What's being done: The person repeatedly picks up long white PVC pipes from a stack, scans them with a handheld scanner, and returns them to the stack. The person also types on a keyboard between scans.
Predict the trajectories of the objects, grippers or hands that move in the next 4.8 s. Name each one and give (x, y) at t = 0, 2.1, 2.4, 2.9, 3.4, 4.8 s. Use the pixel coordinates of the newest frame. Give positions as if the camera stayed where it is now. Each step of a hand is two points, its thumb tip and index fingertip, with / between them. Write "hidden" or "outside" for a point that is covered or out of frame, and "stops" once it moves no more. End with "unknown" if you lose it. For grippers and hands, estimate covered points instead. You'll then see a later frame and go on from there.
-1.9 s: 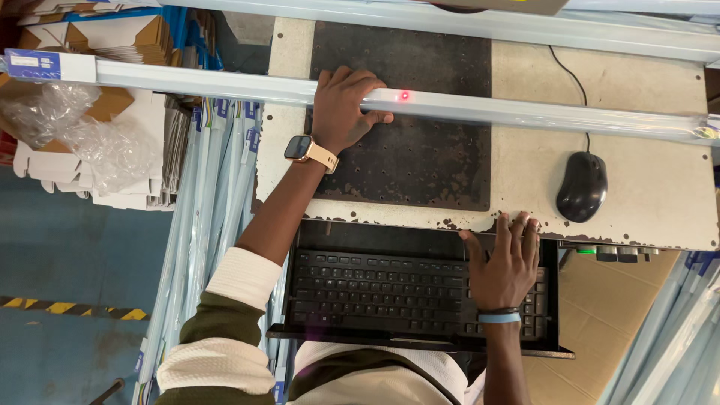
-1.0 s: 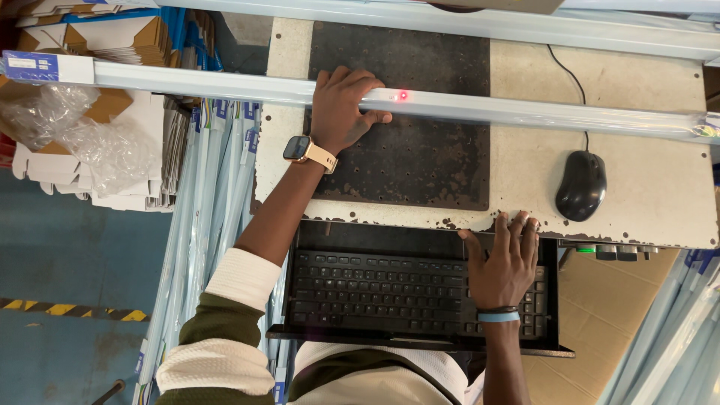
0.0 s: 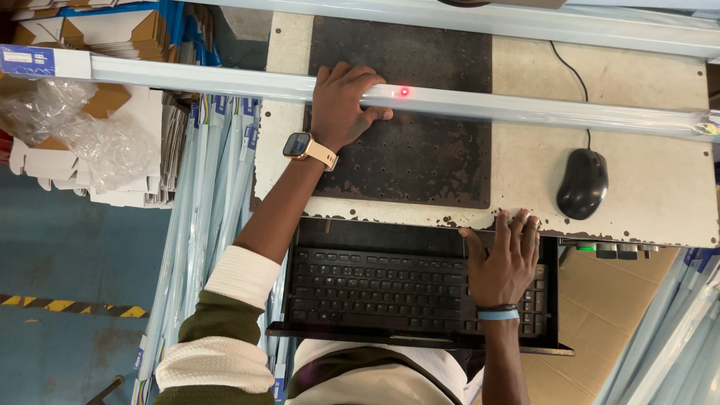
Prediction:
long white plastic-wrapped tube: (366, 94) (90, 306) (174, 301) hidden hidden hidden
left hand: (397, 122)/(380, 88) (61, 254)/(37, 269) (185, 295)/(168, 313) (161, 242)/(125, 238) (184, 182)/(150, 176) unknown
right hand: (464, 230)/(505, 212) (487, 201)/(521, 188) (495, 208)/(529, 192) (491, 210)/(529, 197) (475, 217)/(513, 201) outside

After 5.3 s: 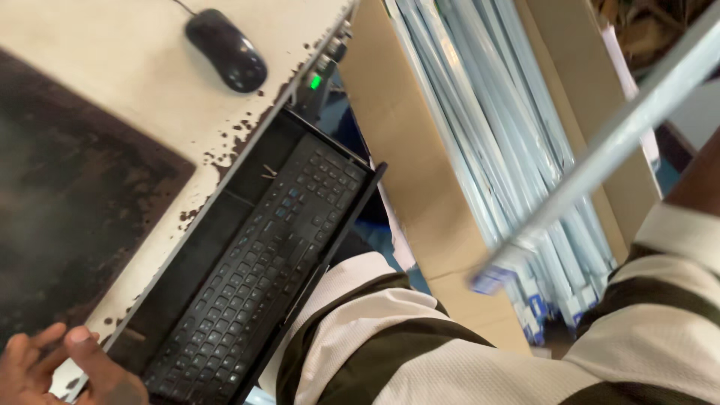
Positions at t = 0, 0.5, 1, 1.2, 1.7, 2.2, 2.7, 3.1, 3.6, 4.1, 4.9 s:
long white plastic-wrapped tube: (669, 84) (411, 122) (35, 176) (17, 170) outside outside outside outside outside outside outside
left hand: (87, 344)/(40, 350) (164, 269)/outside (74, 238)/outside (55, 199)/outside (48, 183)/outside (54, 176)/outside (48, 179)/outside (52, 179)/outside (55, 181)/outside (57, 181)/outside (59, 181)/outside

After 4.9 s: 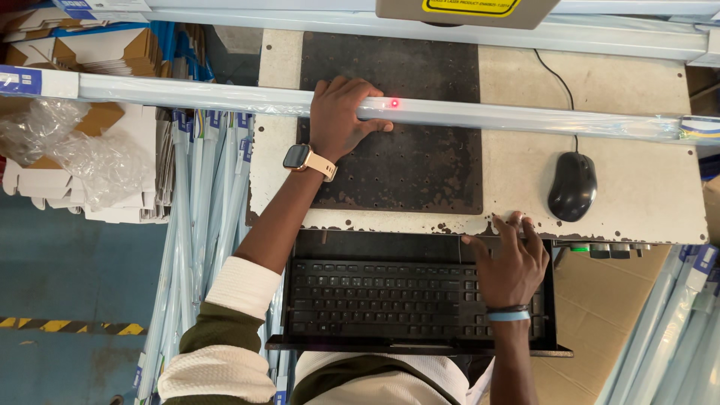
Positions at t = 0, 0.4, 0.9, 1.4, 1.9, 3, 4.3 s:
long white plastic-wrapped tube: (364, 106) (364, 107) (364, 107) (364, 107) (363, 107) (227, 159) hidden
left hand: (393, 132)/(376, 101) (393, 131)/(376, 100) (393, 131)/(376, 101) (393, 131)/(376, 100) (393, 132)/(377, 100) (256, 173)/(215, 161) (161, 247)/(132, 242)
right hand: (466, 236)/(496, 217) (465, 238)/(496, 218) (465, 237)/(497, 218) (465, 238)/(498, 218) (466, 236)/(500, 218) (473, 226)/(504, 211) (496, 223)/(521, 208)

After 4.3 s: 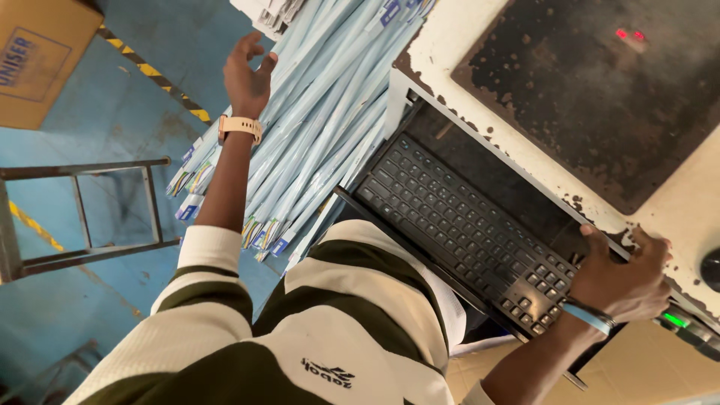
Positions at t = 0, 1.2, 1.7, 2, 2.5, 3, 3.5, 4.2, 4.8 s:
long white plastic-wrapped tube: hidden (483, 403) outside outside outside (515, 237) (595, 40) (586, 26) (578, 21)
left hand: (277, 48)/(258, 24) (440, 43)/(441, 12) unknown
right hand: (591, 239)/(630, 244) (464, 389)/outside outside outside outside (601, 313)/(649, 294) (608, 88)/(658, 64) (611, 77)/(665, 53) (546, 259)/(556, 260)

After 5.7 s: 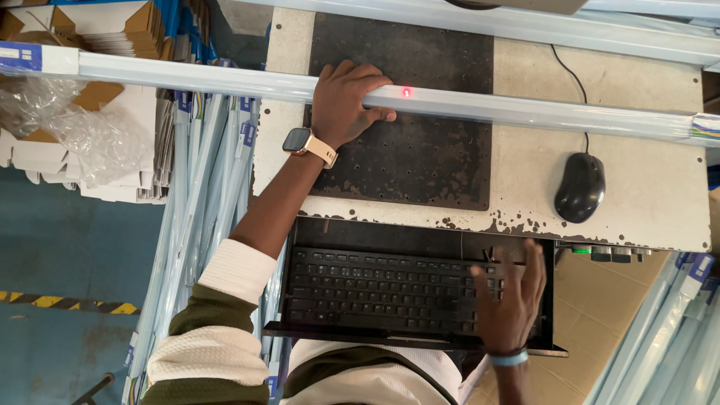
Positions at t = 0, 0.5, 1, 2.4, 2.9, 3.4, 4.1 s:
long white plastic-wrapped tube: (370, 94) (369, 95) (369, 95) (370, 96) (369, 96) (373, 96) (70, 329)
left hand: (394, 122)/(387, 88) (394, 122)/(388, 89) (394, 121)/(387, 88) (394, 122)/(388, 88) (394, 121)/(388, 88) (397, 118)/(394, 85) outside
right hand: (475, 268)/(499, 250) (481, 233)/(506, 223) (480, 234)/(505, 223) (483, 232)/(503, 224) (484, 231)/(503, 225) (491, 226)/(502, 218) (501, 211)/(522, 202)

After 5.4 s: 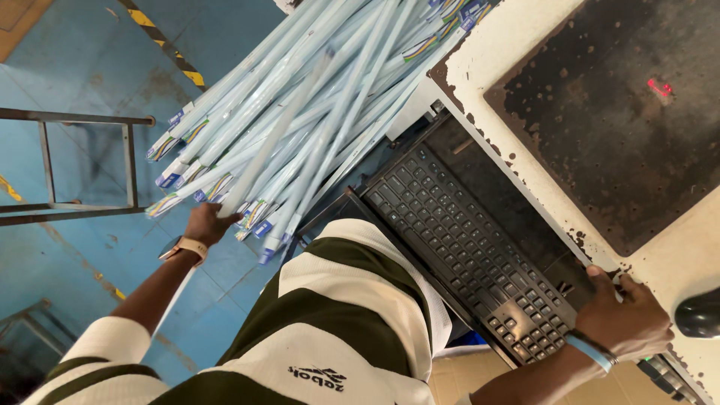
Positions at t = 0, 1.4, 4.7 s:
long white plastic-wrapped tube: (238, 194) (313, 174) hidden
left hand: (244, 214)/(230, 216) (267, 232)/(254, 225) unknown
right hand: (591, 279)/(624, 284) (594, 280)/(626, 287) outside

